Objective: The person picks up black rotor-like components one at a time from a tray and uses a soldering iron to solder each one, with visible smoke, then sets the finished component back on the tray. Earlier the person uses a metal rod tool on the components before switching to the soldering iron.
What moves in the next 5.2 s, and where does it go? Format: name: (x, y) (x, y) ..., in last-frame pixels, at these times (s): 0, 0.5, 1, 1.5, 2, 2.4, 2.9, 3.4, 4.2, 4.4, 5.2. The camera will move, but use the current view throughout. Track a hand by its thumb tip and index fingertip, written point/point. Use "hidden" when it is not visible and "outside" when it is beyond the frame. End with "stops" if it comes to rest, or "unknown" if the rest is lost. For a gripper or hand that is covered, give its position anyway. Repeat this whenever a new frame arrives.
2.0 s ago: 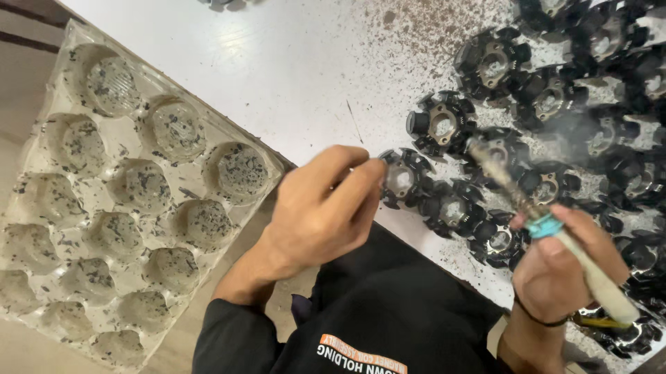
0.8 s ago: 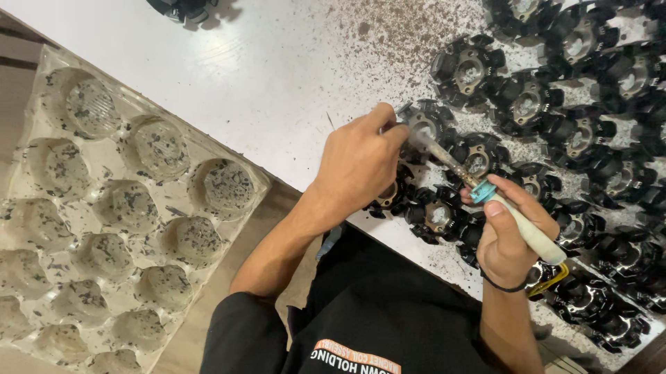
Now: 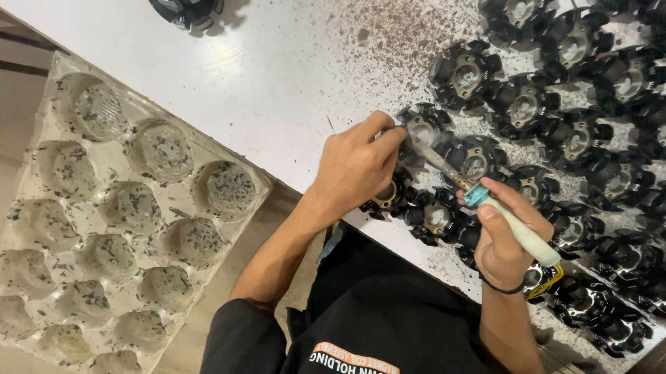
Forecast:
soldering iron with white handle and teal collar: (481, 199) (588, 188) (524, 139) (523, 138) (531, 134) (529, 134) (550, 128) (592, 58) (578, 60) stops
thin solder wire: hidden hidden (306, 143) (304, 148) (314, 147) (314, 150) (323, 124) (335, 90) (334, 95) hidden hidden
left hand: (394, 144)/(400, 136) (382, 132)/(402, 120) (434, 75)/(443, 70) (432, 72)/(445, 69) (439, 74)/(446, 69) (438, 74)/(447, 66) (442, 54)/(450, 57) outside outside outside outside
right hand: (492, 206)/(491, 182) (581, 190)/(581, 164) (530, 144)/(530, 121) (532, 141)/(527, 121) (538, 141)/(535, 120) (541, 141)/(537, 119) (558, 136)/(556, 112) (603, 59)/(606, 38) (589, 63)/(582, 43) (583, 66)/(580, 44) (580, 67)/(581, 44)

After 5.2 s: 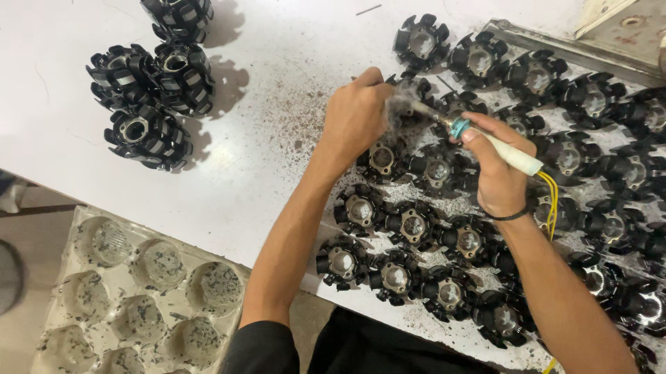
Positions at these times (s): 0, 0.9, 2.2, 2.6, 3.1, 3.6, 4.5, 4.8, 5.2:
soldering iron with white handle and teal collar: (466, 131) (487, 62) (481, 72) (481, 70) (480, 71) (544, 98) (539, 96) stops
thin solder wire: hidden hidden hidden hidden hidden hidden (322, 145) (322, 145) (313, 158)
left hand: (384, 99)/(391, 95) outside (397, 43)/(406, 46) (399, 44)/(401, 49) (403, 40)/(405, 41) outside (455, 52)/(464, 53) (458, 53)/(456, 58) (458, 52)/(456, 57)
right hand: (468, 135)/(464, 118) (489, 63)/(484, 48) (484, 74)/(478, 59) (486, 73)/(482, 56) (486, 73)/(481, 55) (549, 101)/(547, 83) stops

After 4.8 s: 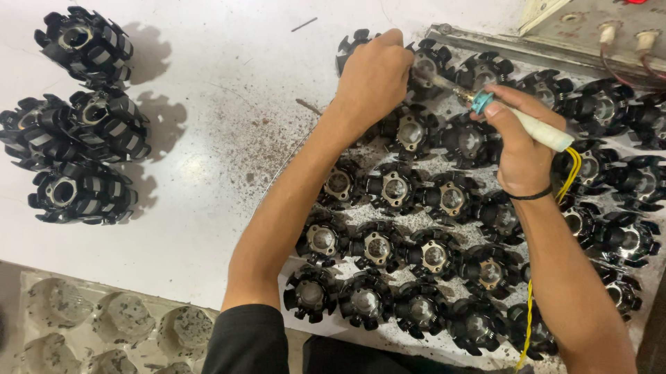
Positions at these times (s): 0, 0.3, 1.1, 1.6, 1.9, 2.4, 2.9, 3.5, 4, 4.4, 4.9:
soldering iron with white handle and teal collar: (488, 105) (488, 103) (480, 177) (473, 175) (471, 176) (477, 174) (477, 174) (499, 232) (459, 242) (457, 243) (463, 239)
thin solder wire: (277, 172) (268, 189) (245, 233) (267, 218) (264, 226) hidden hidden hidden (266, 270) stops
left hand: (402, 63)/(402, 68) (402, 63)/(402, 68) (386, 130)/(400, 123) (386, 131)/(396, 129) (387, 130)/(395, 129) (386, 133)/(397, 130) (388, 131)/(395, 130) (372, 190)/(377, 185) (372, 202)/(377, 198) stops
right hand: (496, 107)/(491, 88) (494, 107)/(490, 88) (487, 177)/(487, 156) (478, 180)/(474, 159) (475, 180)/(470, 161) (482, 180)/(478, 162) (482, 179)/(478, 159) (502, 231)/(500, 210) (463, 246)/(460, 224) (460, 248)/(458, 226) (464, 246)/(464, 224)

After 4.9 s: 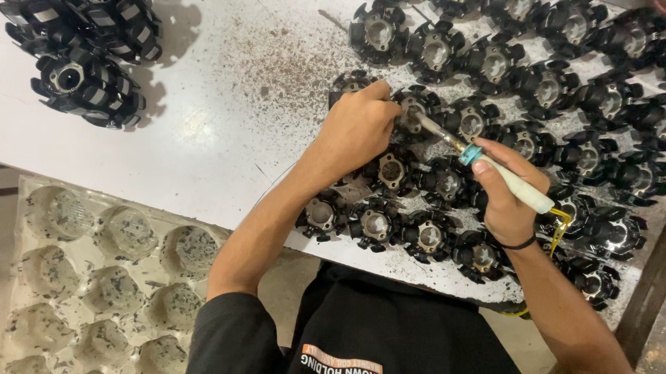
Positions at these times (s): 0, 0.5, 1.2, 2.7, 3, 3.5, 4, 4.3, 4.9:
soldering iron with white handle and teal collar: (477, 159) (473, 159) (459, 224) (460, 215) (465, 213) (446, 271) stops
thin solder wire: (277, 181) (277, 181) (260, 223) (272, 254) (286, 232) (274, 280) (277, 273) (283, 277) (285, 279)
left hand: (386, 119)/(394, 115) (389, 122)/(389, 116) (367, 184)/(373, 174) (373, 183)/(375, 177) (379, 174)/(376, 170) (353, 245)/(360, 231) (357, 250)/(362, 233) (357, 245)/(363, 231) (358, 242)/(361, 232)
right hand: (477, 164)/(479, 144) (477, 164)/(478, 144) (469, 228)/(472, 207) (466, 220)/(465, 201) (477, 220)/(474, 196) (453, 279)/(449, 257) (448, 276)/(444, 253) stops

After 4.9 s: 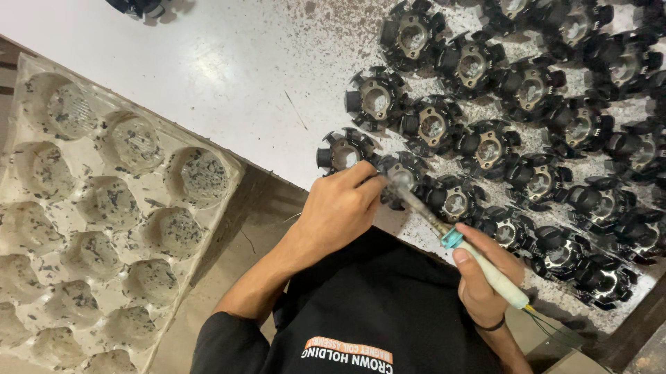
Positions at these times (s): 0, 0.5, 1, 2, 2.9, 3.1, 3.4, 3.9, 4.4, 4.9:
soldering iron with white handle and teal collar: (456, 242) (550, 264) (490, 278) (489, 281) (558, 247) (529, 248) (533, 219) (534, 218) (528, 223) (530, 223)
left hand: (375, 194)/(381, 184) (376, 205)/(382, 194) (421, 216)/(437, 205) (424, 217)/(435, 204) (458, 198)/(483, 179) (460, 163)/(487, 147) (457, 155)/(475, 143) (460, 158)/(465, 151) (456, 154)/(460, 152) (458, 152)/(469, 147)
right hand: (459, 250)/(463, 227) (543, 274)/(540, 248) (497, 285)/(496, 262) (503, 287)/(502, 264) (562, 260)/(556, 238) (542, 251)/(541, 230) (541, 226)/(539, 208) (545, 222)/(535, 206) (540, 227)/(533, 210) (541, 228)/(535, 212)

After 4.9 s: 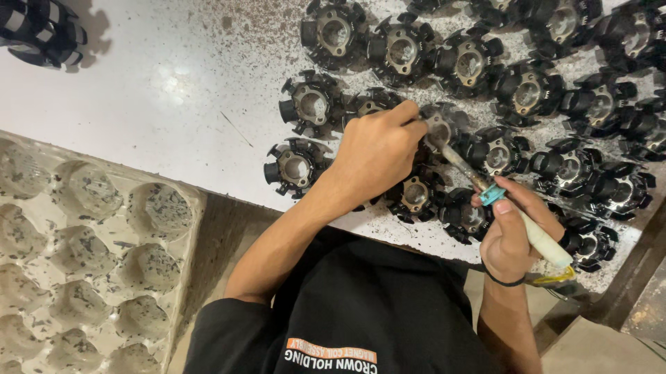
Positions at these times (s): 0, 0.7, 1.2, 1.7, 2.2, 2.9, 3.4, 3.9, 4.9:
soldering iron with white handle and teal collar: (496, 198) (561, 132) (528, 123) (532, 119) (533, 116) (623, 81) (563, 45) stops
left hand: (409, 140)/(418, 133) (456, 130)/(491, 107) (423, 71)/(438, 64) (437, 57)/(436, 54) (437, 56)/(438, 53) (497, 45)/(529, 11) outside outside outside
right hand: (506, 203)/(500, 186) (572, 141)/(568, 124) (534, 124)/(534, 108) (536, 117)/(532, 99) (540, 121)/(538, 100) (618, 80)/(622, 61) (568, 44)/(568, 23) stops

